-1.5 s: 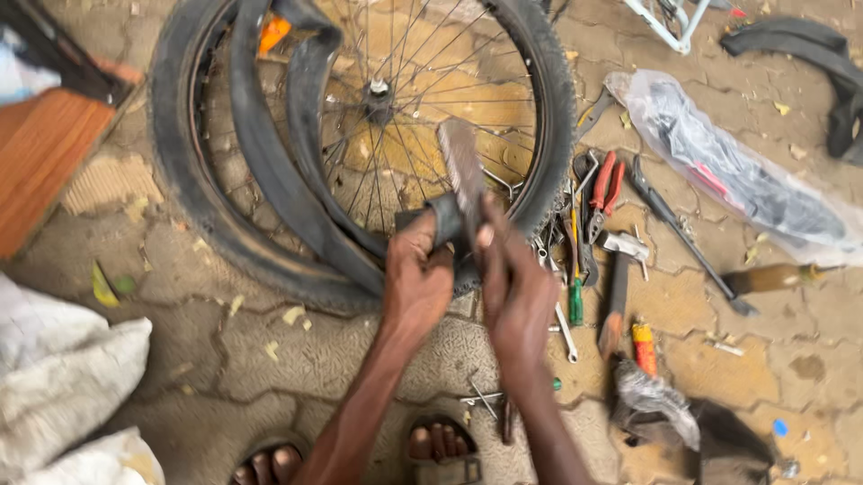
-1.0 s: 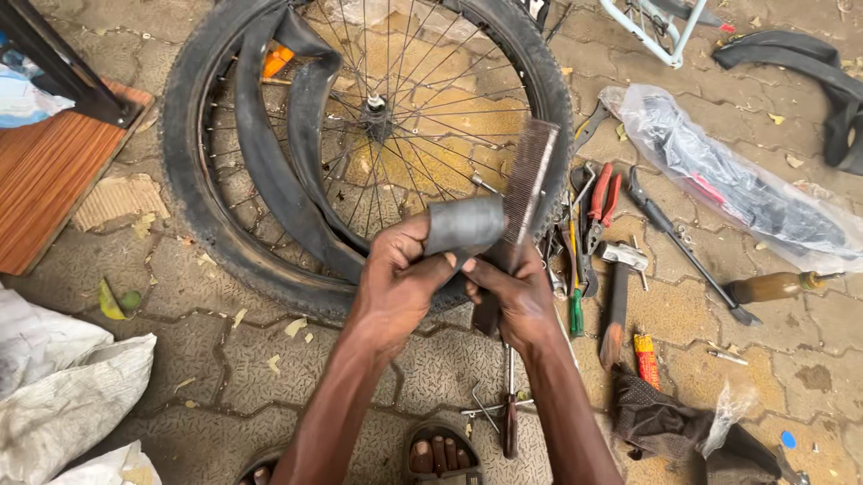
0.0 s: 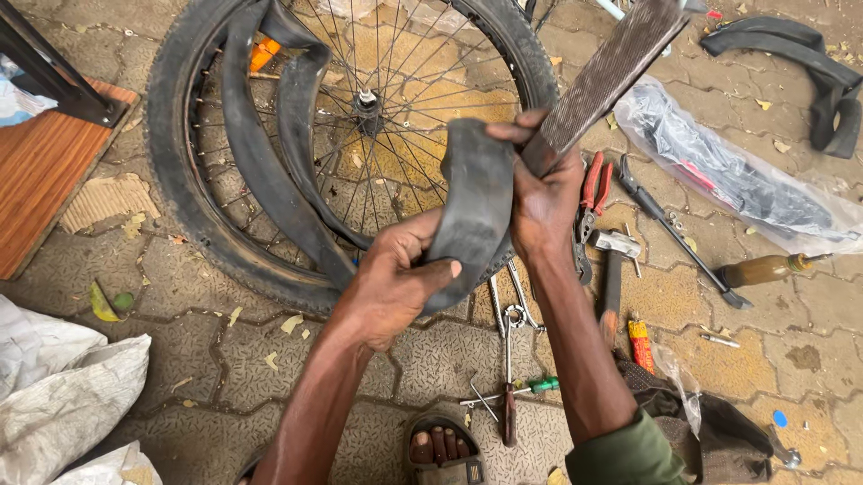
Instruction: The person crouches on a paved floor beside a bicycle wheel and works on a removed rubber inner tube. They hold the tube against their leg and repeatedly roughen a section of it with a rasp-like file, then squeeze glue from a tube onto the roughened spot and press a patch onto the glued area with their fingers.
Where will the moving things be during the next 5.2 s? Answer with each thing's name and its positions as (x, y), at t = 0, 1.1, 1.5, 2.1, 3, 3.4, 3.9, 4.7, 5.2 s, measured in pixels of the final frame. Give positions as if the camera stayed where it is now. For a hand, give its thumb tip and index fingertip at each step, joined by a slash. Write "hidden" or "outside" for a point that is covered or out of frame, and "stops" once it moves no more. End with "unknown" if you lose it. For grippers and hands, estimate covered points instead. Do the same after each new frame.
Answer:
flat metal rasp file: (593, 92) (449, 220) (449, 226) (432, 217) (432, 233) (447, 229) (436, 234) (455, 171) (461, 197)
left hand: (461, 273)/(482, 224) (438, 243)/(450, 202) (430, 240)/(444, 199) (426, 239)/(443, 211) (429, 231)/(437, 199) (426, 236)/(442, 191) (426, 253)/(444, 211) (434, 242)/(443, 204) (432, 242)/(446, 203)
right hand: (504, 154)/(524, 118) (461, 272)/(467, 228) (477, 263)/(469, 225) (455, 260)/(452, 214) (451, 263)/(452, 224) (466, 274)/(465, 232) (452, 263)/(456, 220) (470, 204)/(472, 166) (484, 237)/(485, 199)

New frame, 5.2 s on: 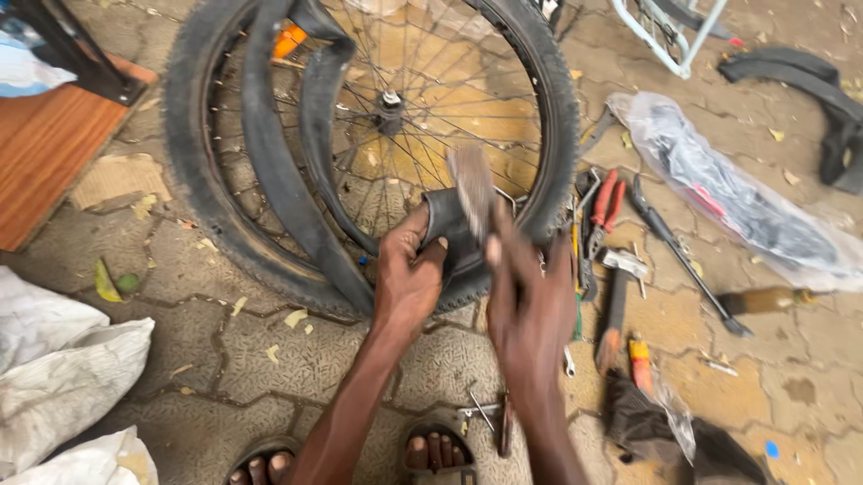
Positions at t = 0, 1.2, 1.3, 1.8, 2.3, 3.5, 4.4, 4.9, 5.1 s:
black rubber inner tube: (294, 210) (297, 207) (295, 203) (293, 208) (297, 212) (314, 209) (325, 211) (322, 211) (320, 206)
flat metal rasp file: (477, 205) (462, 234) (462, 189) (469, 186) (456, 194) (699, 150) (657, 147) (630, 153) (621, 157)
left hand: (442, 247)/(459, 209) (454, 251)/(467, 210) (460, 254)/(473, 212) (463, 252)/(474, 215) (458, 243)/(472, 209) (515, 321)/(539, 241) (544, 318)/(556, 282) (541, 317)/(552, 273) (544, 315)/(555, 265)
right hand: (497, 247)/(501, 209) (480, 271)/(483, 234) (482, 245)/(490, 209) (484, 226)/(492, 189) (472, 247)/(483, 208) (593, 183)/(633, 158) (564, 185)/(593, 157) (544, 193)/(573, 167) (533, 196)/(561, 169)

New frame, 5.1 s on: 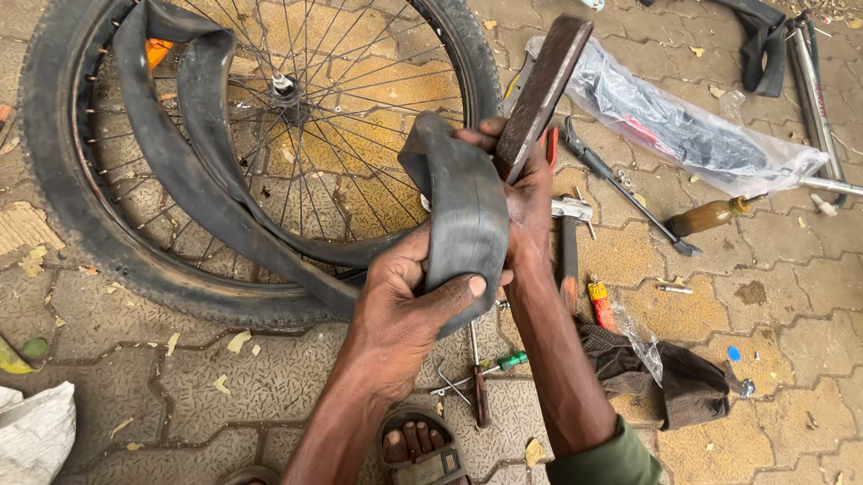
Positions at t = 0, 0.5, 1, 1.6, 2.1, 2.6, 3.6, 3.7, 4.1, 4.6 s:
flat metal rasp file: (538, 104) (460, 193) (440, 205) (394, 213) (407, 237) (407, 232) (416, 204) (400, 175) (404, 215) (410, 206)
left hand: (484, 285)/(487, 231) (414, 246)/(422, 212) (384, 228)/(388, 187) (396, 232)/(409, 202) (400, 229)/(405, 195) (396, 233)/(397, 199) (408, 241)/(423, 208) (407, 244)/(417, 204) (403, 239)/(418, 208) (404, 239)/(416, 214)
right hand: (460, 163)/(483, 128) (424, 239)/(428, 217) (410, 239)/(431, 188) (411, 266)/(408, 216) (426, 277)/(425, 227) (427, 277)/(424, 228) (433, 253)/(433, 210) (418, 218)/(418, 175) (422, 252)/(417, 202) (421, 254)/(424, 208)

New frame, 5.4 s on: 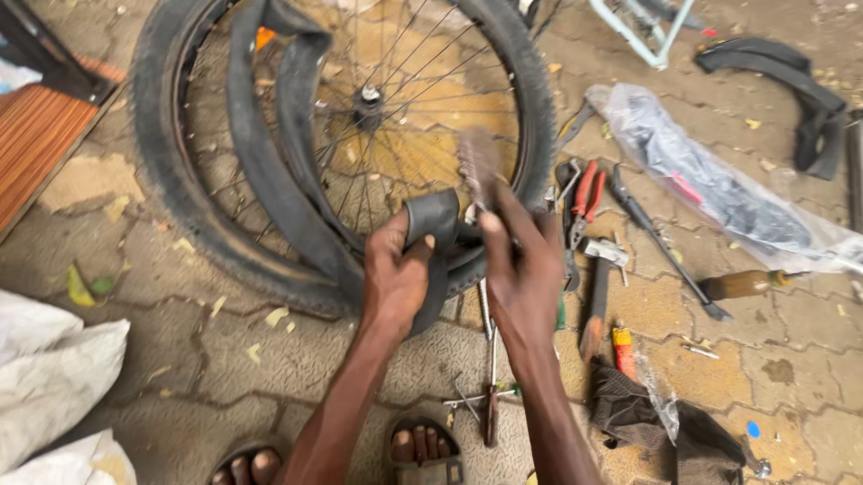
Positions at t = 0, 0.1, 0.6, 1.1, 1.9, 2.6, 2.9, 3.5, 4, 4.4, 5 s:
flat metal rasp file: (481, 182) (460, 237) (455, 230) (491, 192) (440, 194) (470, 212) (457, 173) (470, 167) (464, 170) (461, 165) (485, 168)
left hand: (432, 238)/(444, 208) (432, 241)/(446, 213) (433, 241)/(443, 210) (446, 242)/(458, 207) (439, 248)/(453, 222) (442, 246)/(455, 212) (453, 260)/(478, 224) (456, 249)/(471, 218) (453, 240)/(460, 213) (452, 249)/(466, 218) (452, 252)/(465, 217)
right hand: (489, 223)/(501, 187) (468, 269)/(473, 229) (473, 261)/(469, 216) (493, 232)/(509, 189) (455, 235)/(465, 195) (477, 247)/(486, 207) (473, 219)/(480, 186) (485, 215)/(491, 177) (475, 214)/(486, 177) (475, 203)/(481, 165) (497, 219)/(508, 184)

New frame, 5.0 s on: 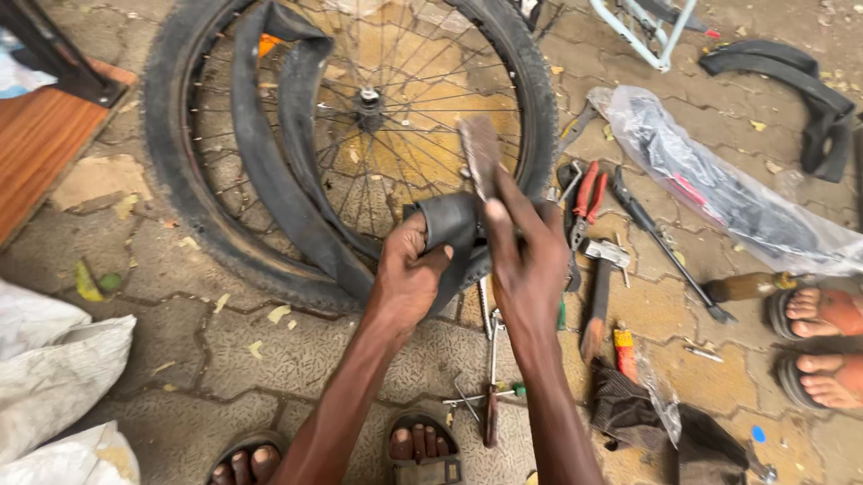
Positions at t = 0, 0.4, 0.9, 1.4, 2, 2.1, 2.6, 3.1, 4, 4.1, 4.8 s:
flat metal rasp file: (484, 168) (471, 156) (467, 157) (450, 166) (478, 155) (526, 209) (540, 144) (612, 103) (592, 117) (592, 118) (594, 123)
left hand: (451, 252)/(465, 217) (454, 263)/(477, 227) (448, 262)/(473, 226) (443, 256)/(460, 219) (445, 255)/(454, 221) (446, 259)/(459, 222) (458, 275)/(490, 231) (510, 289)/(502, 232) (500, 288)/(508, 248) stops
right hand: (496, 219)/(507, 184) (485, 199)/(494, 162) (482, 200)/(492, 167) (474, 212)/(476, 176) (490, 202)/(491, 165) (545, 206)/(540, 176) (490, 198)/(512, 160) (522, 140)/(558, 105) (508, 155)/(535, 124) (511, 156)/(537, 125) (513, 163)/(539, 134)

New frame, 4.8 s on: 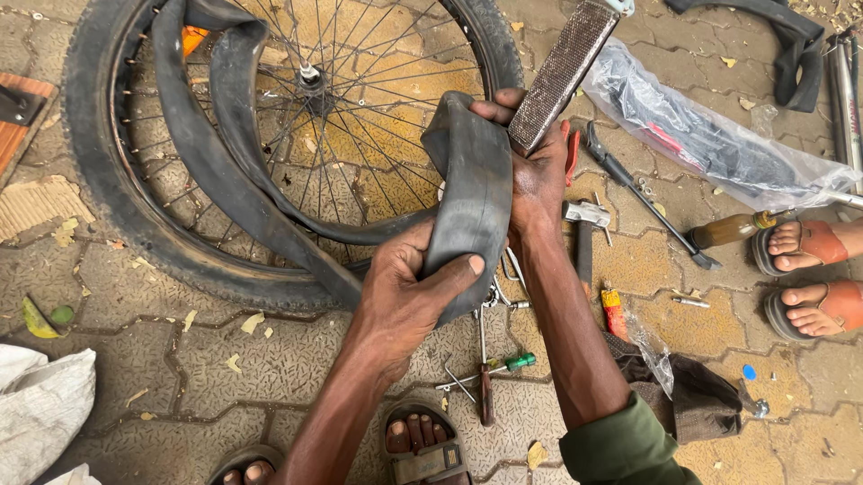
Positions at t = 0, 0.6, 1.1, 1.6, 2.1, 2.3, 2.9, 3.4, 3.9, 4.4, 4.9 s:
flat metal rasp file: (558, 81) (531, 92) (532, 95) (541, 74) (433, 202) (475, 189) (426, 131) (429, 135) (436, 121) (445, 130) (443, 122)
left hand: (478, 263)/(485, 232) (477, 259)/(480, 231) (467, 257)/(480, 236) (473, 263)/(481, 228) (394, 216)/(411, 191) (394, 198)/(395, 177) (430, 223)/(442, 190) (427, 228)/(435, 192) stops
right hand: (479, 133)/(502, 99) (460, 142)/(478, 109) (465, 149)/(480, 115) (468, 133)/(482, 96) (402, 228)/(399, 216) (445, 207)/(480, 161) (444, 181)/(443, 143) (445, 179)/(446, 137) (454, 174)/(459, 128) (461, 178)/(463, 131) (461, 176)/(461, 133)

